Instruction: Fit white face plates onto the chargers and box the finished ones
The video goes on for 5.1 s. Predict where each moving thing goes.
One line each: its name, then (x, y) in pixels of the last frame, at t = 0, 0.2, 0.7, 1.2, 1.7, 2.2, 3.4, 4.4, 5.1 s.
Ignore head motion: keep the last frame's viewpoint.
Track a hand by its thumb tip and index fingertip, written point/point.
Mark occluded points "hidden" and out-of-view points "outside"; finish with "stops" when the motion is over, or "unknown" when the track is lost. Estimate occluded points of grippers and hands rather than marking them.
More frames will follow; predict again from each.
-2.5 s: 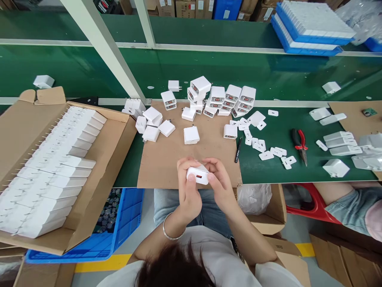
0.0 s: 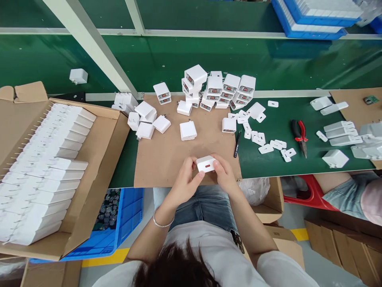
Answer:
white USB charger: (206, 163) (206, 165) (208, 171) (207, 165) (196, 125) (189, 130) (89, 137) (57, 133) hidden
white USB charger: (188, 130) (188, 130) (188, 130) (188, 130) (188, 130) (190, 137) (81, 145) (54, 142) hidden
white USB charger: (78, 77) (78, 77) (78, 77) (78, 77) (78, 77) (78, 77) (78, 77) hidden (202, 143)
left hand: (203, 170)/(200, 168) (203, 169)/(200, 168) (211, 183)/(200, 170) (202, 174)/(200, 159) (180, 149)/(176, 140) (191, 137)/(187, 131) (94, 151)/(81, 129) (73, 160)/(93, 151) (157, 180)/(159, 158)
right hand: (210, 161)/(206, 167) (210, 163)/(208, 168) (210, 181)/(206, 170) (203, 177)/(203, 158) (197, 133)/(193, 120) (195, 142)/(190, 122) (109, 141)/(83, 129) (141, 81)/(153, 82) (206, 159)/(199, 147)

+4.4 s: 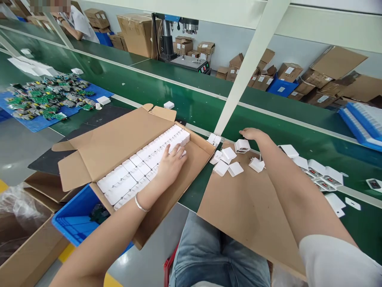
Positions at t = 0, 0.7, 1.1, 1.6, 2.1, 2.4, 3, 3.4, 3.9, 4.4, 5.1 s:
white USB charger: hidden (287, 201) (292, 204) (302, 183) (306, 183) (304, 180) (305, 179) stops
white face plate: hidden hidden hidden (317, 176) (273, 181) (274, 183) (315, 186) (307, 185) (310, 184) (294, 184) (294, 183)
left hand: (180, 160)/(189, 159) (250, 215)/(258, 196) (296, 205)/(280, 191) (287, 186)/(298, 169) (290, 186)/(301, 173) (289, 186)/(297, 172) (294, 189)/(290, 175) (294, 190)/(289, 176) (294, 191)/(289, 175) (294, 187)/(289, 177) (289, 180)/(289, 177)
right hand: (238, 128)/(242, 131) (281, 219)/(274, 202) (322, 207)/(326, 206) (318, 179)/(314, 175) (278, 184)/(273, 184) (276, 187)/(274, 183) (310, 189)/(317, 182) (302, 189)/(309, 181) (305, 189)/(313, 181) (294, 189)/(298, 180) (292, 188)/(301, 177)

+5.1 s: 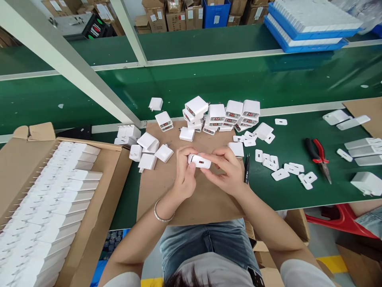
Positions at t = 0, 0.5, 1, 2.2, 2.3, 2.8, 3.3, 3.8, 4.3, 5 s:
white USB charger: (199, 161) (198, 161) (198, 161) (208, 158) (208, 158) (206, 158) (208, 157) (208, 157) (208, 155) (203, 152)
white face plate: (200, 162) (201, 163) (200, 162) (209, 168) (209, 168) (206, 168) (209, 163) (209, 164) (208, 161) hidden
left hand: (192, 163)/(197, 155) (194, 164)/(198, 156) (197, 164)/(199, 155) (209, 168)/(203, 164) (208, 168)/(202, 164) (206, 162)/(208, 162) (204, 161)/(208, 165) (207, 163)/(203, 166) (205, 160)/(204, 165) (196, 158)/(194, 141)
right hand: (203, 166)/(200, 154) (204, 169)/(205, 166) (203, 168)/(202, 159) (210, 167)/(208, 154) (211, 166)/(208, 155) (206, 163)/(207, 157) (213, 157)/(209, 158) (209, 159)/(208, 158) (209, 157)/(207, 157) (203, 163)/(206, 145)

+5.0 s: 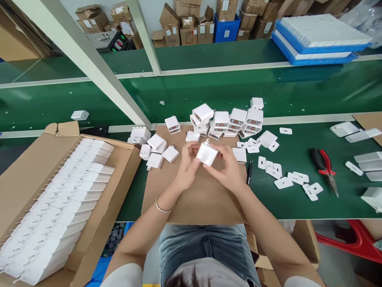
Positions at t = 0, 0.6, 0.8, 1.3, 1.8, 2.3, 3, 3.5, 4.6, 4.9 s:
white USB charger: (207, 154) (108, 157) (105, 162) (96, 157) hidden hidden hidden hidden hidden hidden
white USB charger: (239, 155) (239, 155) (239, 155) (239, 155) (233, 154) (210, 167) (208, 162) (206, 159) (206, 164) (210, 170)
white face plate: hidden hidden hidden hidden hidden (272, 167) (260, 163) (209, 183) stops
black tweezers: (249, 173) (249, 173) (249, 173) (249, 173) (249, 173) (249, 173) (249, 173) (249, 173) (289, 168) (267, 195)
left hand: (199, 158)/(199, 143) (120, 162)/(103, 151) (113, 164)/(107, 153) (110, 162)/(102, 155) (202, 171)/(201, 158) (212, 179)/(221, 157) (200, 159)/(213, 156) (197, 154)/(212, 153) (214, 174)/(210, 159) (218, 177)/(220, 161)
right hand: (206, 164)/(210, 147) (202, 170)/(200, 152) (202, 170)/(200, 156) (204, 168)/(201, 159) (234, 165)/(234, 150) (264, 163)/(263, 155) (255, 165)/(261, 158) (219, 179)/(223, 184) (278, 165)/(274, 153) (255, 178)/(236, 176)

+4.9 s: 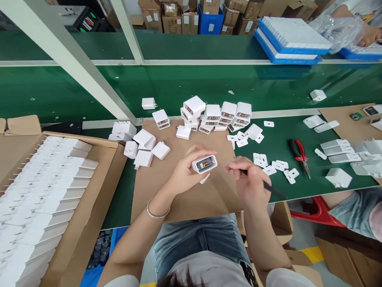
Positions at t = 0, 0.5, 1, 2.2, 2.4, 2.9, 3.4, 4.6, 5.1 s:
white USB charger: (204, 164) (206, 165) (207, 164) (198, 149) (198, 149) (202, 156) (208, 165) stops
white face plate: (205, 179) (205, 179) hidden (203, 177) (203, 172) (212, 162) (208, 163) (209, 164) (212, 161)
black tweezers: (263, 183) (239, 195) (239, 194) (222, 175) stops
white USB charger: (149, 103) (149, 103) (149, 103) (149, 103) (149, 103) (149, 103) (149, 103) (149, 103) (244, 117)
left hand: (213, 170)/(215, 154) (212, 171)/(219, 155) (212, 170)/(219, 155) (206, 154)/(203, 143) (205, 152)/(203, 142) (193, 147)/(205, 152) (209, 162)/(212, 160) (209, 166)/(214, 160) (212, 167)/(214, 160)
right hand: (251, 168)/(232, 167) (221, 181)/(222, 181) (221, 179)/(222, 178) (207, 180)/(203, 174) (204, 174)/(203, 172) (214, 166)/(215, 162) (211, 169)/(207, 160) (236, 94)/(239, 90) (240, 106)/(244, 104)

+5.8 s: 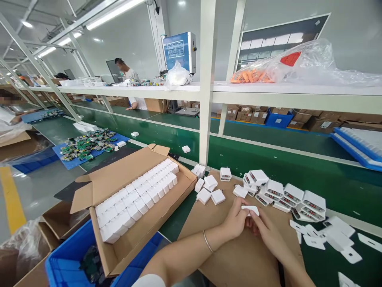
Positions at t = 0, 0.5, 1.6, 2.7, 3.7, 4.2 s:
white USB charger: (249, 211) (260, 216) (263, 218) (266, 219) (273, 218) (268, 216)
white face plate: (250, 209) (261, 215) (264, 222) (266, 223) stops
left hand: (247, 211)/(249, 207) (261, 216)/(250, 218) (262, 221)/(255, 222) (268, 223)/(258, 223) (274, 227)/(267, 217) (269, 216)/(258, 219)
right hand: (250, 212)/(248, 216) (263, 215)/(261, 212) (268, 217)/(270, 231) (267, 220)/(272, 233) (271, 225)/(279, 225) (273, 215)/(278, 229)

